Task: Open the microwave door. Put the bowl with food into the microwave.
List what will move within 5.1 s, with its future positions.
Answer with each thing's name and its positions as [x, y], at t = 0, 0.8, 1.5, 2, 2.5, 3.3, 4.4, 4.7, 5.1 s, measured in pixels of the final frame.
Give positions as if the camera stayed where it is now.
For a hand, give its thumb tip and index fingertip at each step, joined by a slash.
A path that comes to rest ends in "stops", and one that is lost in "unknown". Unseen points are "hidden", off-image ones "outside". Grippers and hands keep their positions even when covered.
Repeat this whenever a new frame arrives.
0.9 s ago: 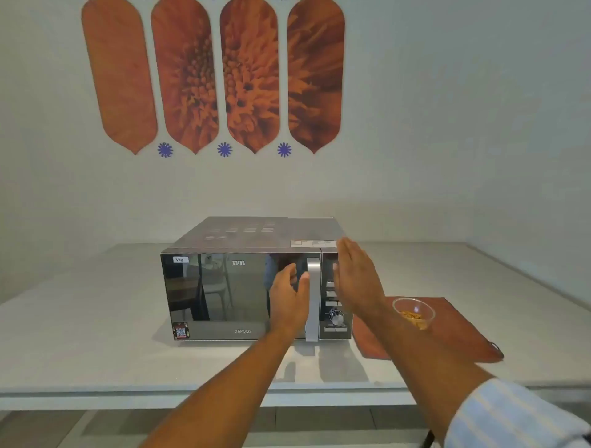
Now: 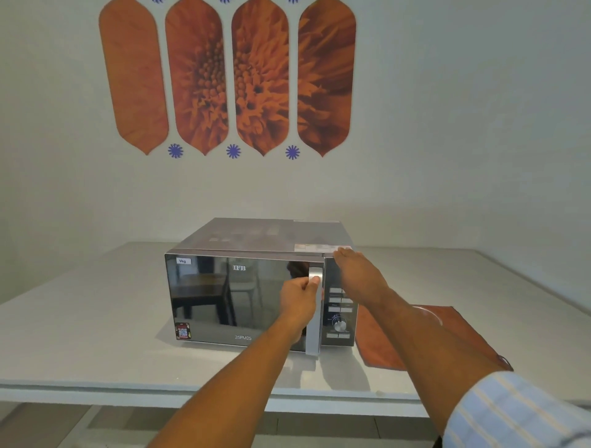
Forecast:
microwave door: [244, 301] [234, 331] [154, 375] [111, 365] [91, 362] stops
glass bowl with food: [428, 316] [428, 316] [428, 316] [428, 316] [428, 316] [428, 316] [420, 320] [409, 325] [354, 326]
left hand: [315, 276]/[322, 291] [276, 266]/[250, 285] [228, 280]/[188, 290] [185, 281]/[141, 320] [232, 260]/[209, 248] [399, 291]/[387, 284] [403, 312]/[402, 306] [381, 303]/[396, 310] [324, 305]/[350, 307]
right hand: [348, 276]/[337, 253] [343, 277]/[337, 257] [329, 280]/[338, 261] [329, 284]/[338, 261] [350, 274]/[372, 246] [438, 296]/[456, 292] [440, 316]/[436, 311] [430, 316]/[428, 309] [380, 315]/[378, 308]

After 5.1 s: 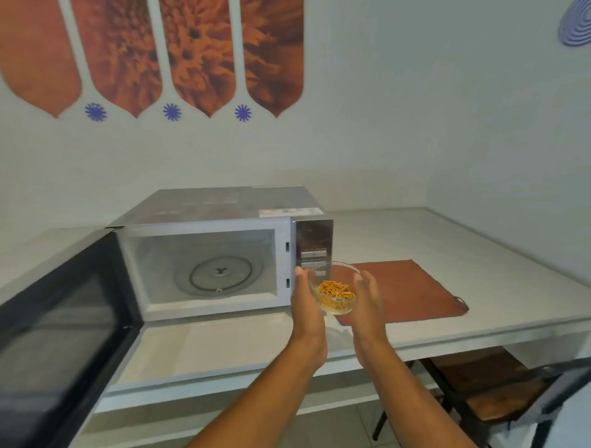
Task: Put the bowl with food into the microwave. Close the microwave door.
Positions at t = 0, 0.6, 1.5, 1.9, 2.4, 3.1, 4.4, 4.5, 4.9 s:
microwave door: [60, 337] [60, 337] [60, 337] [60, 337] [60, 337] [60, 337] [45, 388] [73, 383] [179, 326]
glass bowl with food: [334, 288] [234, 277] [218, 261] stops
left hand: [299, 270]/[326, 270] [196, 258]/[224, 262] [182, 238]/[200, 245] [182, 239]/[203, 249] [175, 240]/[177, 240] [165, 251]/[145, 237] [97, 251]/[21, 282] [109, 245]/[40, 275] [179, 236]/[166, 257]
right hand: [359, 274]/[355, 267] [254, 264]/[252, 263] [232, 242]/[228, 247] [230, 244]/[229, 247] [230, 240]/[242, 228] [223, 257]/[233, 232] [301, 236]/[308, 220] [303, 237]/[307, 219] [307, 228]/[306, 216]

